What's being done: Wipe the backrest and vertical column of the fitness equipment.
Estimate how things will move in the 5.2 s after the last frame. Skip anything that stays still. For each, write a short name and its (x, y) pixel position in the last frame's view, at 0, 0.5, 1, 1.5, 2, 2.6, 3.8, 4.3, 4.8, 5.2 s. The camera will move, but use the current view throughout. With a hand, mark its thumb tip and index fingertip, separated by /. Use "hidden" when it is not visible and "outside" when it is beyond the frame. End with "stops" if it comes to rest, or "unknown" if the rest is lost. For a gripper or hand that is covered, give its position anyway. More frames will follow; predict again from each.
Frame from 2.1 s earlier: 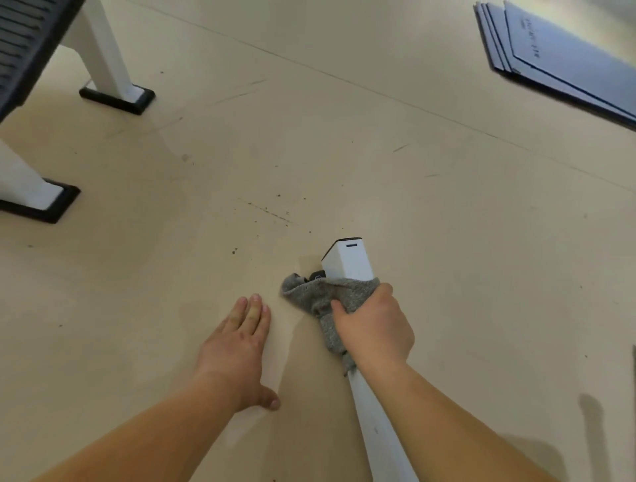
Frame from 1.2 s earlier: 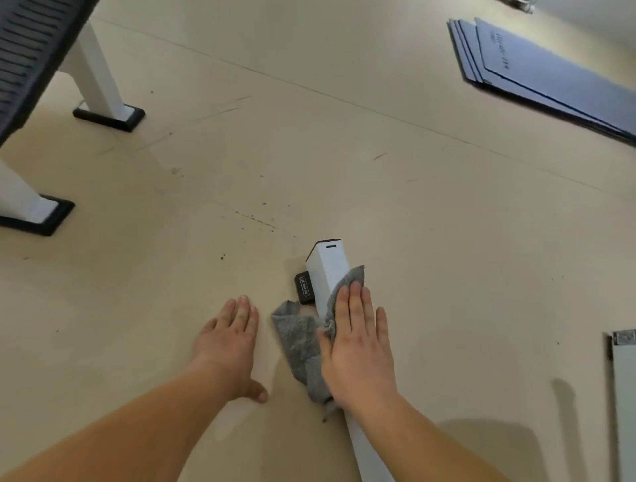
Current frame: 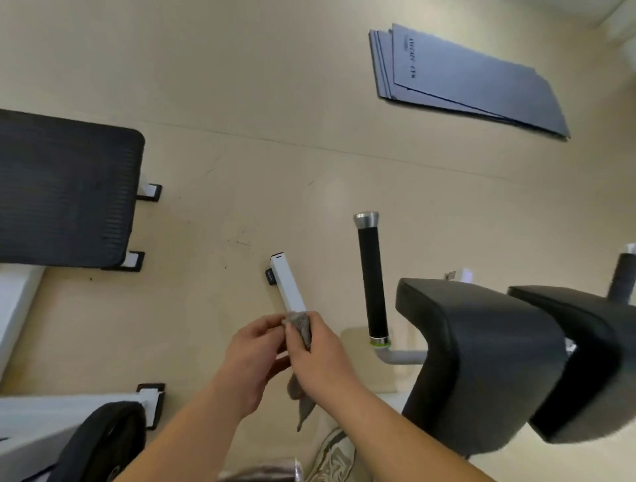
gray cleaning cloth: (301, 358) (407, 307) (518, 294) outside (580, 65) outside outside outside outside (581, 341)
left hand: (290, 333)/(301, 322) (377, 289)/(369, 289) (510, 261)/(524, 256) outside (600, 30)/(587, 37) outside outside outside outside (596, 332)/(598, 334)
right hand: (288, 319)/(286, 322) (463, 289)/(457, 274) (516, 281)/(489, 273) outside (599, 61)/(578, 51) outside outside outside outside (554, 327)/(563, 323)

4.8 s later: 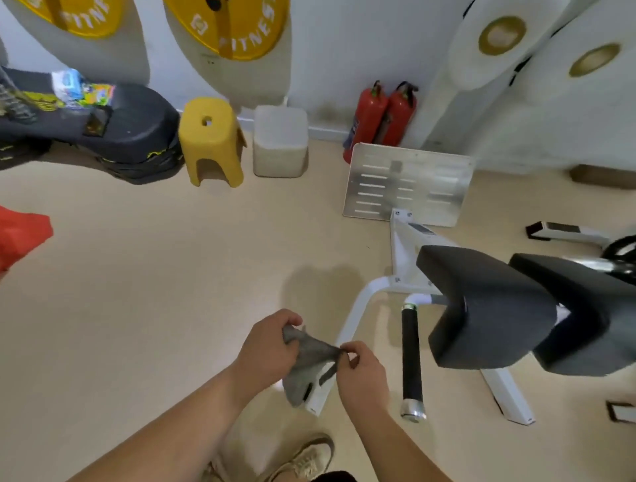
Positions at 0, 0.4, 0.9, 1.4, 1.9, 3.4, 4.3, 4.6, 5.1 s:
gray cleaning cloth: (308, 361) (333, 314) (346, 325) (351, 310) (355, 298) (350, 309) (346, 321) (353, 312) (352, 314)
left hand: (294, 344)/(304, 328) (316, 322)/(319, 318) (348, 298)/(348, 286) (321, 304)/(323, 281) stops
right hand: (348, 353)/(341, 352) (348, 331)/(348, 334) (374, 308)/(385, 300) (353, 300)/(369, 291) (356, 287)/(366, 280) (351, 301)/(354, 288) (338, 316)/(342, 317) (347, 305)/(352, 306) (343, 305)/(346, 308)

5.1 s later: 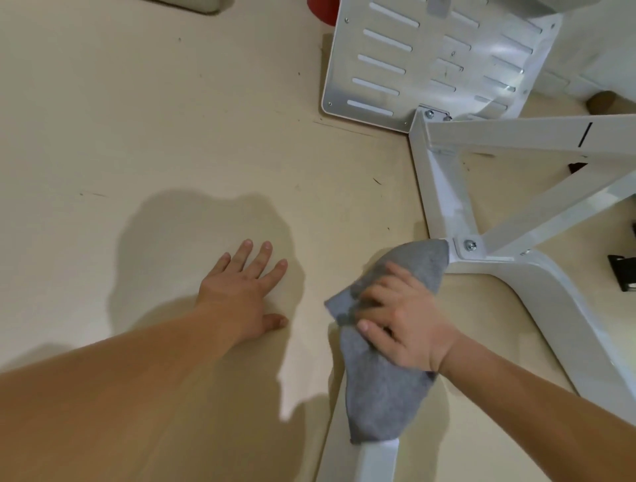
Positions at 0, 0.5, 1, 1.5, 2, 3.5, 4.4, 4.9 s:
gray cleaning cloth: (388, 343) (382, 341) (366, 403) (371, 353) outside outside outside outside
left hand: (287, 313)/(284, 254) (286, 315)/(284, 255) (280, 309)/(284, 259) (322, 320)/(312, 269) (322, 366)/(330, 313) (264, 472)/(292, 408) (321, 417)/(319, 352) (313, 450)/(314, 385)
right hand: (362, 320)/(362, 324) (373, 323)/(373, 281) (346, 389)/(397, 341) (353, 333)/(386, 291) (326, 474)/(371, 416) outside (373, 398)/(398, 356) outside

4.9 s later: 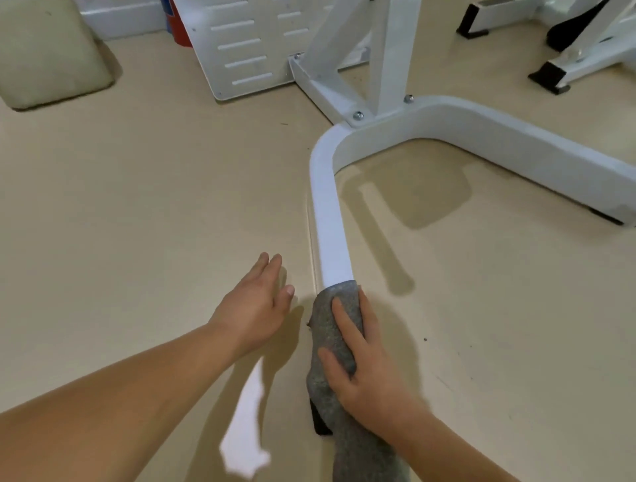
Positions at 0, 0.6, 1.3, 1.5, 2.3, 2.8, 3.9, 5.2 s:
gray cleaning cloth: (346, 388) (352, 390) (341, 373) (341, 379) (323, 296) (322, 257) (322, 160) (385, 183)
left hand: (288, 283)/(276, 252) (283, 320)/(275, 308) (284, 295)/(272, 293) (271, 291)/(264, 290) (279, 214)/(275, 202) (251, 200)/(254, 184) (309, 169)/(297, 148) (342, 176)/(326, 134)
right hand: (320, 350)/(332, 297) (319, 319)/(331, 269) (317, 312)/(348, 258) (318, 322)/(346, 273) (295, 254)/(314, 204) (297, 230)/(315, 181) (323, 153)/(313, 149) (389, 124)/(403, 123)

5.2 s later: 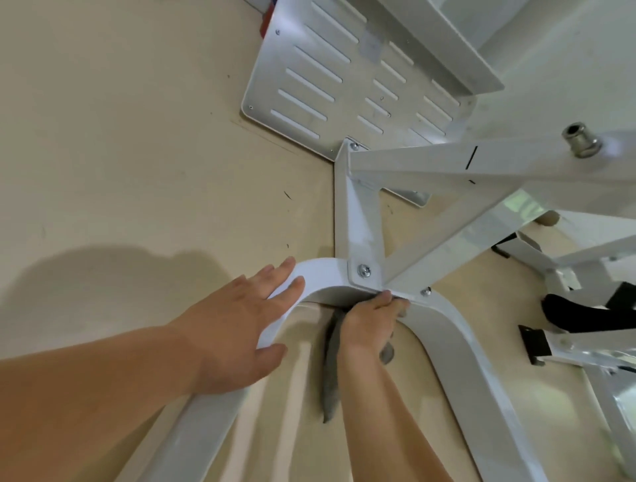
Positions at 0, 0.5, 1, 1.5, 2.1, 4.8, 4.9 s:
gray cleaning cloth: (336, 358) (332, 331) (328, 299) (329, 291) (329, 300) hidden (311, 329)
left hand: (287, 341)/(309, 274) (280, 332)/(303, 267) (277, 319)/(303, 266) (279, 319)/(304, 266) (277, 320)/(304, 268) (297, 320)/(308, 267) (295, 323)/(305, 267)

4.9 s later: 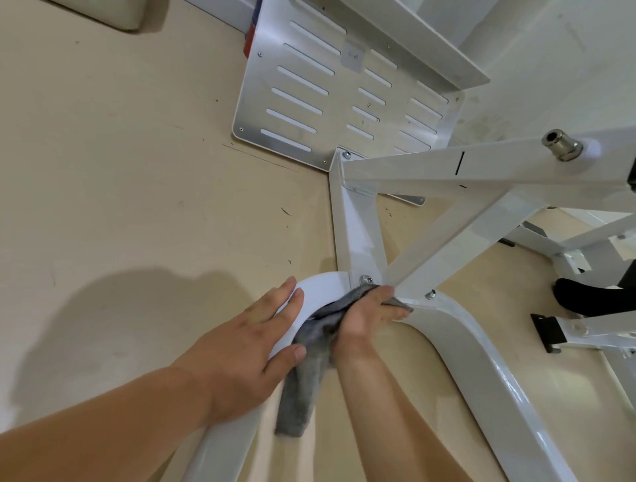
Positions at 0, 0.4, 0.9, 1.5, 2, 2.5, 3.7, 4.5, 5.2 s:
gray cleaning cloth: (320, 343) (318, 329) (363, 309) (331, 309) (323, 329) (315, 329) hidden (297, 138) (345, 203)
left hand: (301, 346)/(306, 288) (295, 359)/(300, 285) (260, 329)/(260, 265) (225, 309)/(225, 247) (227, 321)/(233, 264) (204, 313)/(211, 259) unknown
right hand: (387, 290)/(402, 309) (358, 271)/(383, 252) (330, 261)/(334, 263) (291, 299)/(297, 268) (295, 336)/(296, 301) (253, 327)/(273, 281) unknown

